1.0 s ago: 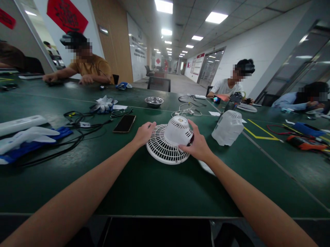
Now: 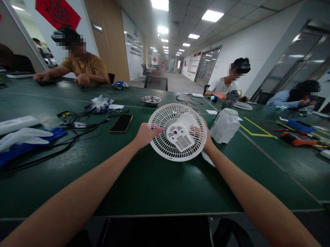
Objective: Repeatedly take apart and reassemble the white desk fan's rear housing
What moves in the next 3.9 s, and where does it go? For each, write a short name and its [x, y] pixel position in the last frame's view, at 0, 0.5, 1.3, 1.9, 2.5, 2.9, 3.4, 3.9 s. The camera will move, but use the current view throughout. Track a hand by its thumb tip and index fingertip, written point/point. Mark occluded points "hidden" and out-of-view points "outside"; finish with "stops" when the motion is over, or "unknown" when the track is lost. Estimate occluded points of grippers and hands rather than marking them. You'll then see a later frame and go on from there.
round white fan grille with motor: [177, 132] [170, 131] [165, 128] stops
small white vented motor cover: [190, 126] [201, 126] [200, 130] stops
large white plastic fan housing: [225, 126] [225, 126] [221, 122] [223, 109] [224, 118] [223, 120] [226, 120] [230, 121]
left hand: [163, 130]/[161, 130] [158, 128]/[156, 129] [154, 128]/[152, 127] stops
right hand: [192, 127]/[195, 117] [198, 132]/[206, 120] [215, 126]/[231, 120] [213, 119]/[228, 116] [219, 122]/[233, 120] [218, 125]/[233, 122] [221, 125]/[236, 122] [230, 122]/[245, 118]

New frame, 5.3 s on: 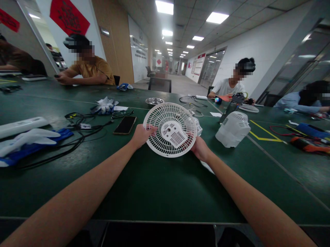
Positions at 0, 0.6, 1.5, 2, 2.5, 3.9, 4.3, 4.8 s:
round white fan grille with motor: [170, 130] [169, 140] [165, 144] [166, 145] [165, 145] [164, 155] stops
small white vented motor cover: [196, 127] [196, 127] [192, 127] [195, 125] [194, 125] [175, 135] stops
left hand: [157, 128]/[156, 129] [147, 118]/[157, 130] [156, 129]/[158, 131] [157, 129]/[159, 131] [157, 129]/[159, 131] [168, 142]/[168, 133] [168, 146]/[169, 135] [167, 146]/[168, 136]
right hand: [189, 131]/[181, 133] [183, 140]/[187, 129] [193, 135]/[200, 123] [205, 126]/[200, 128] [203, 128]/[199, 128] [181, 145]/[184, 125] stops

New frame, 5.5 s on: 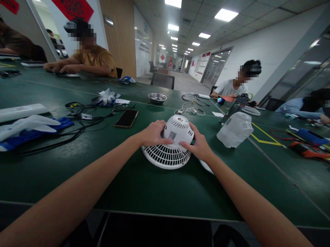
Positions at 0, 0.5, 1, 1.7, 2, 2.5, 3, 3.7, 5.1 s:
round white fan grille with motor: [167, 151] [167, 151] [169, 150] [174, 151] [174, 151] [173, 144] [174, 136] [179, 133] [169, 128]
small white vented motor cover: [178, 131] [179, 131] [180, 131] [179, 133] [180, 132] [184, 129] [191, 123] [188, 131] [209, 132]
left hand: [170, 141]/[172, 129] [171, 141]/[171, 129] [170, 140]/[173, 126] [177, 148]/[179, 120] [177, 148]/[179, 120] [173, 132]/[171, 116] [154, 113]/[159, 117] [166, 123]/[164, 124] [158, 121]/[156, 121]
right hand: [180, 143]/[186, 122] [180, 143]/[186, 121] [180, 144]/[189, 121] [186, 148]/[187, 122] [186, 148]/[187, 123] [185, 140]/[193, 117] [189, 134]/[197, 120] [192, 132]/[190, 126] [224, 131]/[241, 131]

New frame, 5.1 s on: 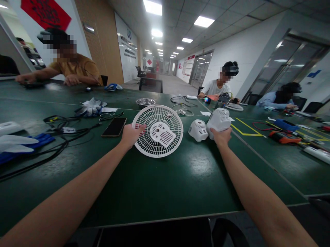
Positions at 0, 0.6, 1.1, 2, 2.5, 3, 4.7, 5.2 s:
large white plastic fan housing: [219, 122] [203, 120] [220, 121] [220, 121] [220, 121] [220, 121] [221, 119] [222, 118]
right hand: [211, 128]/[225, 126] [198, 125]/[211, 120] [217, 124]/[231, 120] unknown

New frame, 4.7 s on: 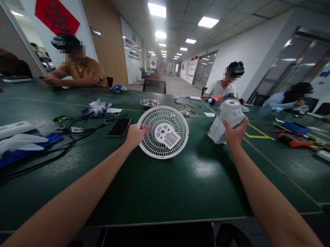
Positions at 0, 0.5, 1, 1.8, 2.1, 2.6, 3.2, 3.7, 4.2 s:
round white fan grille with motor: [163, 132] [163, 133] [163, 133] [161, 132] [165, 131] [164, 140] [161, 147] stops
small white vented motor cover: hidden hidden [190, 129] [186, 128] [186, 128] [186, 128] [186, 128] [184, 129] [175, 125]
large white plastic fan housing: [226, 121] [228, 120] [221, 128] stops
right hand: [223, 122]/[241, 116] [223, 120]/[243, 114] [187, 135]/[195, 128] [180, 133]/[174, 139] [182, 131]/[174, 135] [182, 140]/[185, 135] [182, 139]/[184, 129] [186, 138]/[192, 126] [187, 129]/[189, 124]

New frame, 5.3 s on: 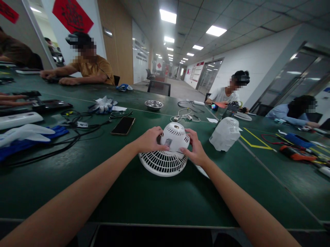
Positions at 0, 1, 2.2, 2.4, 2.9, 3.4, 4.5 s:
round white fan grille with motor: [163, 156] [163, 156] [163, 156] [167, 152] [169, 157] [170, 157] [169, 146]
small white vented motor cover: [175, 138] [174, 138] [175, 139] [177, 136] [176, 139] [177, 139] [183, 132]
left hand: [168, 148]/[166, 137] [168, 149]/[167, 137] [168, 149]/[168, 135] [168, 144]/[170, 126] [172, 155]/[173, 123] [173, 154]/[174, 126] [155, 125]/[157, 126]
right hand: [180, 148]/[184, 130] [177, 149]/[182, 130] [176, 148]/[182, 129] [177, 147]/[185, 127] [182, 154]/[183, 129] [182, 155]/[182, 131] [182, 145]/[191, 128]

